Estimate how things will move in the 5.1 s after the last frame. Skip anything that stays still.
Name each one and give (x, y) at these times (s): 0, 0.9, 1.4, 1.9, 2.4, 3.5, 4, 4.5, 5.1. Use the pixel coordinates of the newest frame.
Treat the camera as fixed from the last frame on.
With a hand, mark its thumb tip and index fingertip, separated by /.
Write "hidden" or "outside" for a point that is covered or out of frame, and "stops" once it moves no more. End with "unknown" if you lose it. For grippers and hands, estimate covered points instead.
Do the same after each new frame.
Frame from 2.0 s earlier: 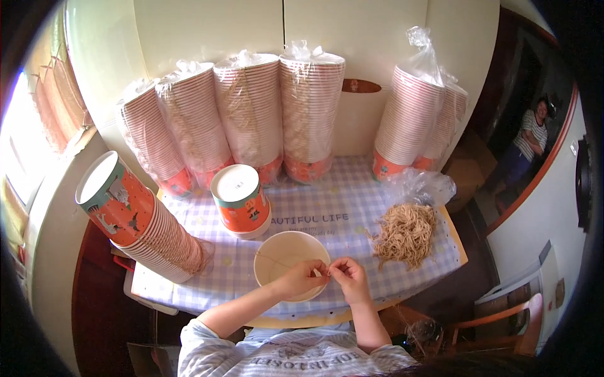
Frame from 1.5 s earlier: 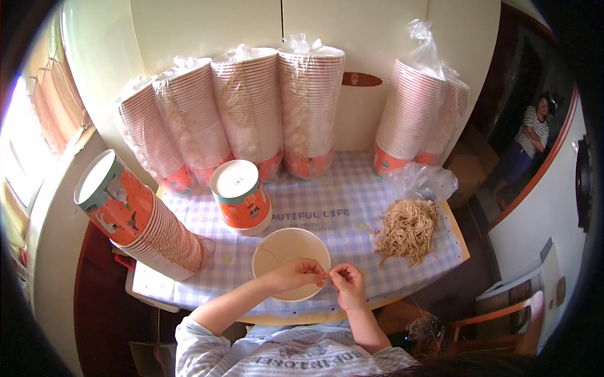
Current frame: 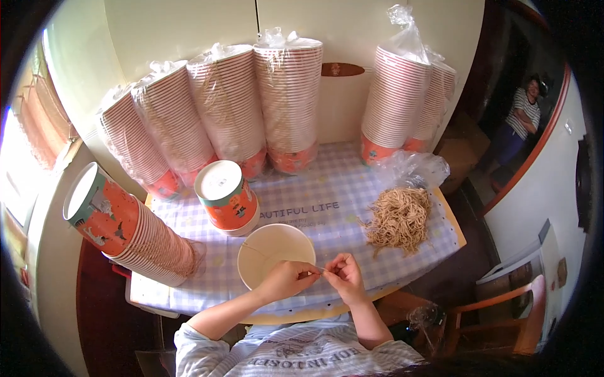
orange and teal paper bucket: (276, 258) (272, 257) (275, 259) (275, 258) (283, 258) (281, 258) (284, 259) (284, 263) (279, 273)
piece of tan twine: (268, 256) (264, 257) (266, 257) (263, 259) (270, 260) (264, 255) (266, 259) (287, 298) (279, 305)
left hand: (316, 278)/(318, 274) (314, 278)/(316, 274) (313, 277)/(314, 276) (311, 277)/(312, 276) (312, 284)/(313, 278) (312, 273)/(311, 269) (308, 296)/(307, 293) (308, 325)/(307, 323) (310, 329)/(316, 323)
right hand: (325, 274)/(334, 262) (326, 275)/(333, 268) (319, 280)/(327, 263) (320, 279)/(330, 266) (327, 272)/(335, 262) (323, 280)/(324, 275) (324, 284)/(325, 279) (323, 287)/(318, 291) (320, 286)/(316, 287)

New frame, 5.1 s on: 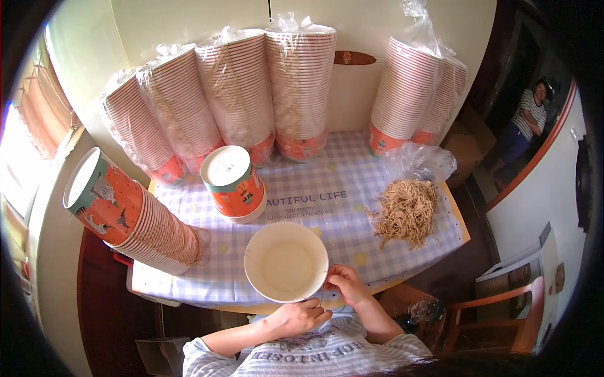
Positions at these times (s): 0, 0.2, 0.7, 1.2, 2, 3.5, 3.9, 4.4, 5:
orange and teal paper bucket: (286, 262) (286, 262) (304, 248) (301, 248) (294, 222) (83, 157) (71, 163) (93, 183) (101, 194)
piece of tan twine: (285, 294) (286, 291) (346, 253) (346, 250) (332, 249) hidden hidden hidden hidden
left hand: (316, 319)/(323, 314) (314, 321)/(320, 317) (305, 318)/(322, 303) (303, 317)/(311, 304) (282, 265)/(282, 260) (74, 217)/(53, 197) (75, 215)/(53, 201) (107, 237)/(87, 219) (126, 246)/(105, 230)
right hand: (327, 276)/(323, 276) (326, 275)/(323, 276) (350, 249)/(346, 250) (351, 246)/(350, 243) (331, 272)/(335, 246) (172, 162)/(156, 153) (128, 152)/(116, 147) (146, 169)/(142, 164) (151, 180)/(142, 174)

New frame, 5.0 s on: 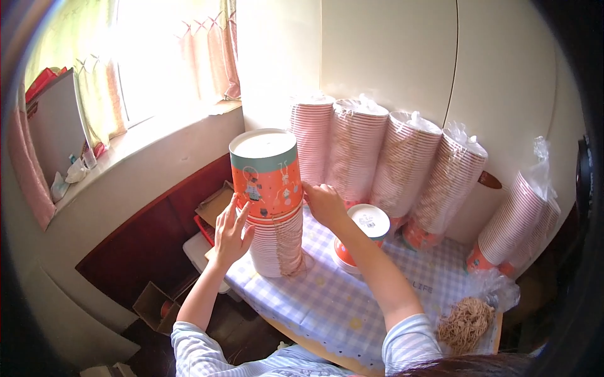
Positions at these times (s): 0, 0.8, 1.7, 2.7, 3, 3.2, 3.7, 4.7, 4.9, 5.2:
orange and teal paper bucket: (364, 233) (364, 233) (362, 232) (356, 199) (361, 228) (376, 277) (396, 308) (390, 306) stops
left hand: (252, 225)/(247, 202) (251, 230)/(249, 208) (354, 258)/(357, 234) (342, 215)/(340, 200) (329, 229)/(323, 215) (342, 260)/(346, 257) (362, 298)/(365, 296) (362, 309)/(367, 289) stops
right hand: (307, 194)/(303, 184) (304, 221)/(299, 204) outside/(435, 376) (380, 349)/(378, 341) (387, 335)/(397, 319) (388, 332)/(422, 301) (384, 336)/(421, 308) (435, 316)/(439, 313) stops

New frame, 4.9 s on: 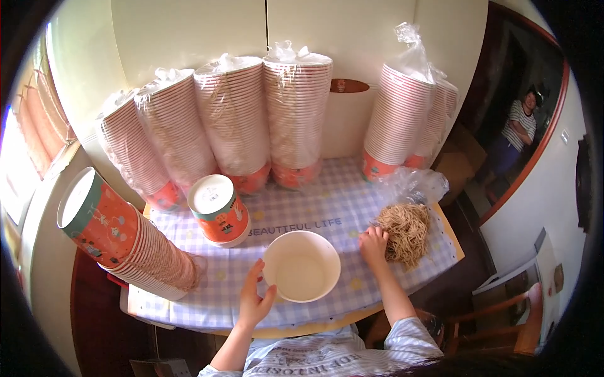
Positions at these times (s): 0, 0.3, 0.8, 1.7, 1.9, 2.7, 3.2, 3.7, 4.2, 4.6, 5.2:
piece of tan twine: hidden hidden (365, 222) (331, 259) (331, 258) (329, 259) (327, 261) (326, 260) (326, 262) (294, 272) (293, 271)
left hand: (273, 286)/(262, 264) (274, 286)/(262, 262) (276, 285)/(261, 260) (270, 295)/(268, 281) (270, 296)/(268, 282) (271, 296)/(267, 282) (269, 291)/(268, 284) (243, 291)/(246, 292) (261, 279)/(261, 274) (278, 280)/(277, 277) (270, 276)/(270, 275)
right hand: (361, 238)/(363, 237) (361, 238)/(363, 237) (343, 212)/(347, 209) (282, 282)/(279, 280) (281, 282)/(279, 280) (278, 284)/(277, 281) (278, 285)/(276, 283) (281, 283)/(279, 281) (287, 282)/(278, 271) (288, 275)/(283, 275) (284, 276)/(281, 272)

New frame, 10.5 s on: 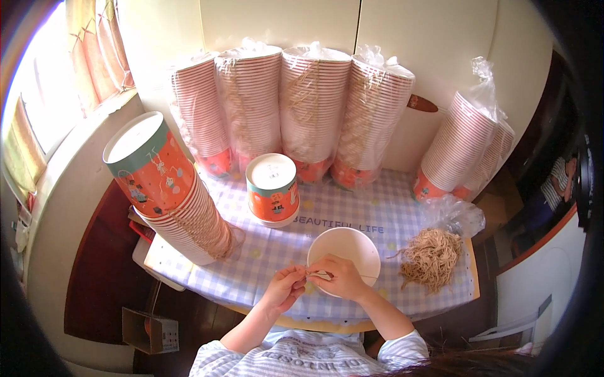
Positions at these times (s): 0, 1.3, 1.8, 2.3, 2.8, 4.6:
piece of tan twine: (323, 275) (323, 271) (323, 271) (321, 272) (319, 273) (305, 294)
left hand: (301, 270)/(304, 271) (307, 274)/(307, 272) (305, 269)/(305, 269) (302, 268)/(302, 268) (302, 268)/(302, 267) (302, 302)/(304, 302)
right hand: (311, 278)/(310, 270) (314, 269)/(316, 267) (314, 269)/(316, 268) (314, 269)/(316, 269) (312, 275)/(315, 274) (300, 325)/(298, 324)

